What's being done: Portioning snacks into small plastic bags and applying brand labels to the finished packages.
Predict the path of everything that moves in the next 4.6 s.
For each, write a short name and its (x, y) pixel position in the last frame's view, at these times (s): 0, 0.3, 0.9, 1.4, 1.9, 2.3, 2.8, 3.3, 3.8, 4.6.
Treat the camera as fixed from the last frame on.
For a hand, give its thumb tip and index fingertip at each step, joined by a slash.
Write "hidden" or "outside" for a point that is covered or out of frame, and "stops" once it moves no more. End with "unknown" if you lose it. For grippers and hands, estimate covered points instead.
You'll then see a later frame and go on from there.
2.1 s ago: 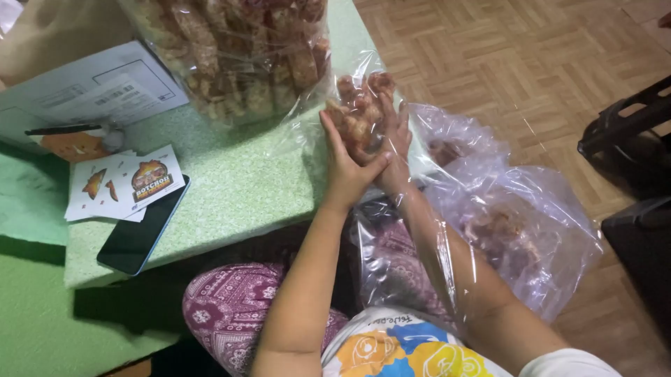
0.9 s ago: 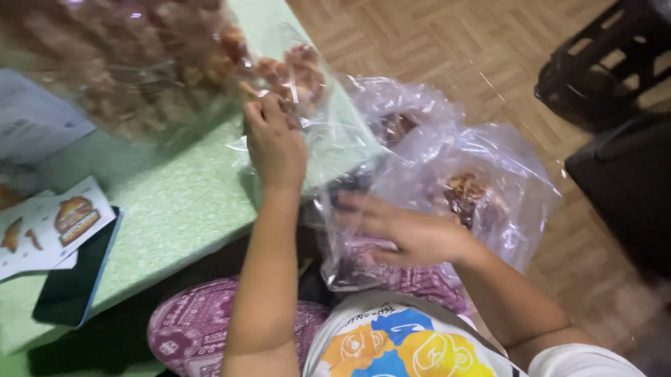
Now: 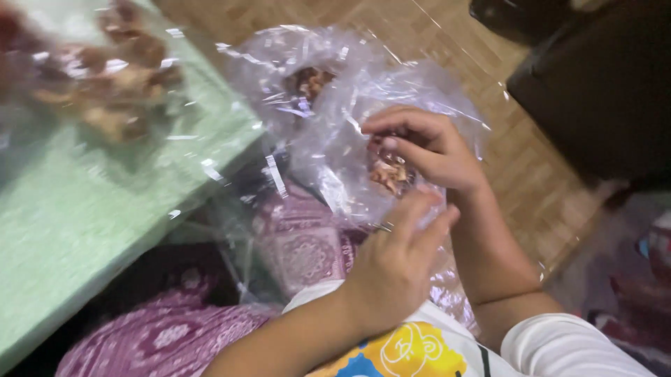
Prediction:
bunch of small snack packets: hidden hidden (375, 190) (380, 185) (361, 168) (359, 173) (387, 166) (383, 206) (363, 249) (375, 213)
left hand: (436, 249)/(453, 210) (393, 196)/(392, 194) (364, 219)/(354, 206) (375, 186)/(369, 168) (364, 157)/(351, 150) (370, 155)/(348, 149) (379, 161)/(371, 149) (373, 240)/(366, 208) (353, 274)/(352, 240) (377, 238)/(343, 199)
right hand: (386, 147)/(371, 132) (403, 161)/(396, 158) (381, 220)/(382, 215) (382, 198)/(388, 187) (372, 186)/(374, 177) (342, 200)/(352, 194) (413, 172)/(414, 161) (413, 171)/(442, 169) (378, 190)/(354, 170) (390, 219)/(396, 164)

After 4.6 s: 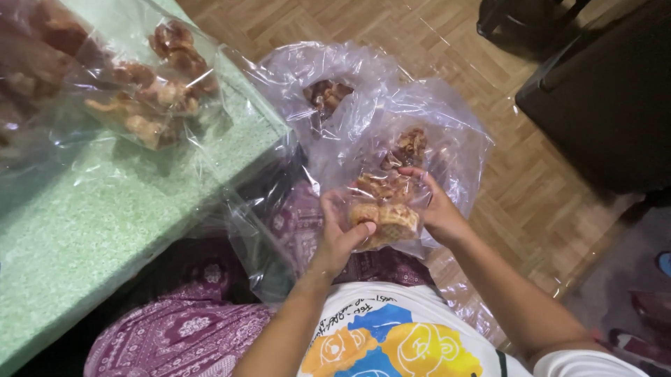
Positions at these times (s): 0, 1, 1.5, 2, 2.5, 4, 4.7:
clear plastic packaging bag: (199, 147) (199, 147) (199, 147) (199, 147) (199, 147) (212, 179) (219, 162)
bunch of small snack packets: (383, 209) (380, 221) (396, 221) (414, 231) (444, 218) (210, 229) (156, 189)
left hand: (384, 230)/(352, 193) (384, 249)/(344, 181) (413, 268)/(368, 188) (422, 285)/(370, 190) (314, 271)/(322, 254) (34, 185)/(93, 171) (221, 277)/(135, 256)
right hand: (397, 216)/(404, 166) (402, 235)/(391, 192) (418, 257)/(407, 199) (453, 261)/(419, 201) (480, 238)/(432, 198) (260, 234)/(209, 208) (171, 228)/(155, 148)

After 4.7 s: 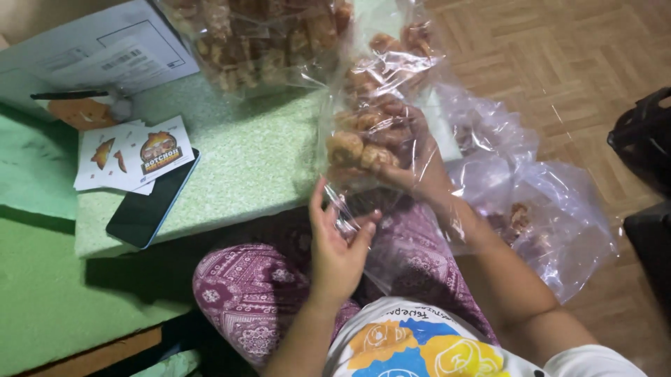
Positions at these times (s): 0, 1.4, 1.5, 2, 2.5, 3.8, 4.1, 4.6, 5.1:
clear plastic packaging bag: (383, 141) (366, 159) (365, 156) (365, 157) (367, 157) (367, 154) (361, 154) (358, 154) (356, 156)
bunch of small snack packets: (369, 138) (303, 126) (307, 123) (309, 118) (311, 114) (313, 98) (303, 111) (288, 117) (282, 119)
left hand: (372, 228)/(320, 181) (416, 308)/(447, 291) (416, 313)/(448, 289) (379, 94)/(394, 62) (400, 124)/(410, 98) (358, 128)/(369, 94) (356, 144)/(367, 113) (357, 140)/(365, 113) (356, 140)/(364, 109)
right hand: (364, 171)/(385, 108) (302, 166)/(325, 110) (302, 164)/(319, 114) (355, 180)/(370, 134) (377, 153)/(380, 114) (357, 190)/(343, 152) (335, 192)/(333, 152) (315, 218)/(318, 197) (312, 208)/(312, 184)

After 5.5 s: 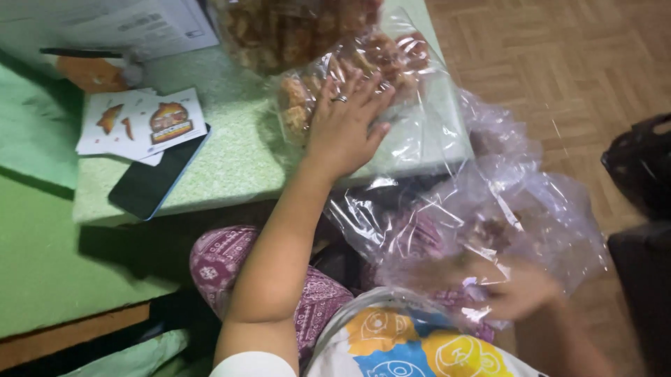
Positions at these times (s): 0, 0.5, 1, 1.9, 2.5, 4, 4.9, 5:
clear plastic packaging bag: (377, 141) (368, 142) (368, 142) (368, 142) (368, 142) (371, 142) (393, 142) (397, 145)
white brand label: (171, 120) (171, 120) (182, 116) (213, 96) (462, 174) (524, 184) (508, 270) (508, 284)
left hand: (388, 123)/(391, 86) (378, 124)/(374, 81) (212, 132)/(195, 114) (209, 118)/(209, 104) (436, 204)/(438, 207) (428, 265)/(429, 259) (447, 247)/(471, 228) (440, 245)/(483, 208)
right hand: (463, 315)/(421, 285) (397, 173)/(387, 126) (378, 162)/(372, 130) (387, 169)/(383, 142) (533, 161)/(472, 165) (556, 198)/(542, 186) (530, 248)/(510, 235) (526, 262)/(508, 256)

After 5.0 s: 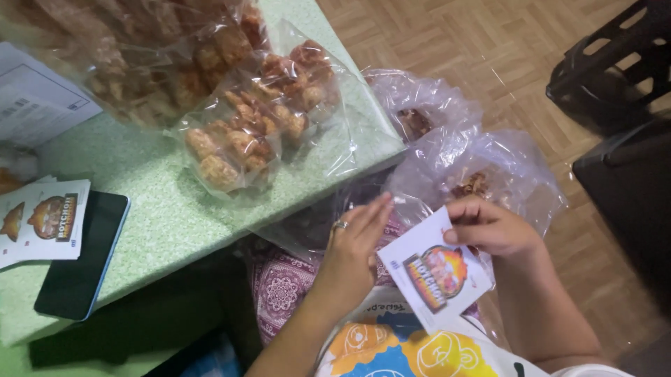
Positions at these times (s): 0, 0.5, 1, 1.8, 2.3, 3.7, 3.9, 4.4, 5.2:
clear plastic packaging bag: (304, 157) (298, 161) (312, 177) (309, 183) (305, 190) (284, 160) (266, 151) stops
white brand label: (436, 270) (409, 229) (305, 147) (252, 121) (266, 133) (252, 90) stops
left hand: (363, 250)/(390, 203) (406, 272)/(435, 230) (423, 297)/(453, 259) (272, 155)/(269, 113) (288, 167)/(283, 127) (322, 180)/(301, 137) (479, 333)/(509, 293) (442, 262)/(439, 259) (431, 224)/(424, 218)
right hand: (453, 239)/(437, 237) (440, 234)/(433, 229) (382, 133)/(326, 117) (301, 163)/(293, 111) (304, 191)/(300, 159) (399, 260)/(371, 225) (458, 287)/(436, 277) (439, 212)/(439, 201) (410, 220)/(415, 203)

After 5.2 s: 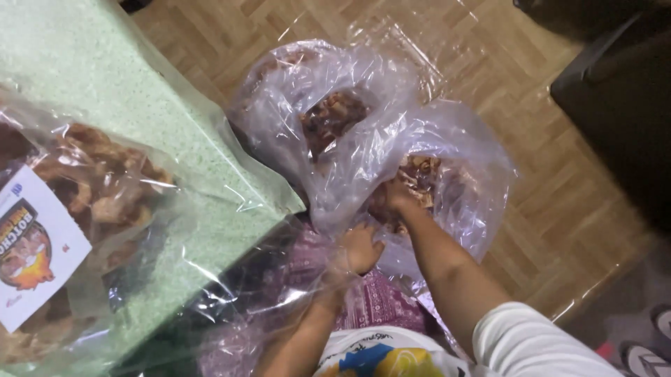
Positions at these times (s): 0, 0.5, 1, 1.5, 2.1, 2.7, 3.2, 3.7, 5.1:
bunch of small snack packets: (388, 213) (386, 214) (367, 208) (375, 216) (375, 226) (384, 224) (389, 226) (388, 218) (437, 249)
left hand: (380, 242)/(376, 230) (398, 236)/(374, 209) (374, 219)/(359, 214) (381, 226)/(365, 207) (378, 232)/(370, 212) (391, 229)/(381, 213) (393, 229)/(388, 214) (388, 218)/(382, 206) (418, 276)/(421, 246)
right hand: (377, 209)/(381, 187) (388, 239)/(390, 219) (430, 197)/(464, 174) (415, 211)/(425, 191) (430, 192)/(449, 174) (408, 208)/(408, 194) (409, 187)/(411, 189) (420, 182)/(449, 171) (477, 222)/(472, 210)

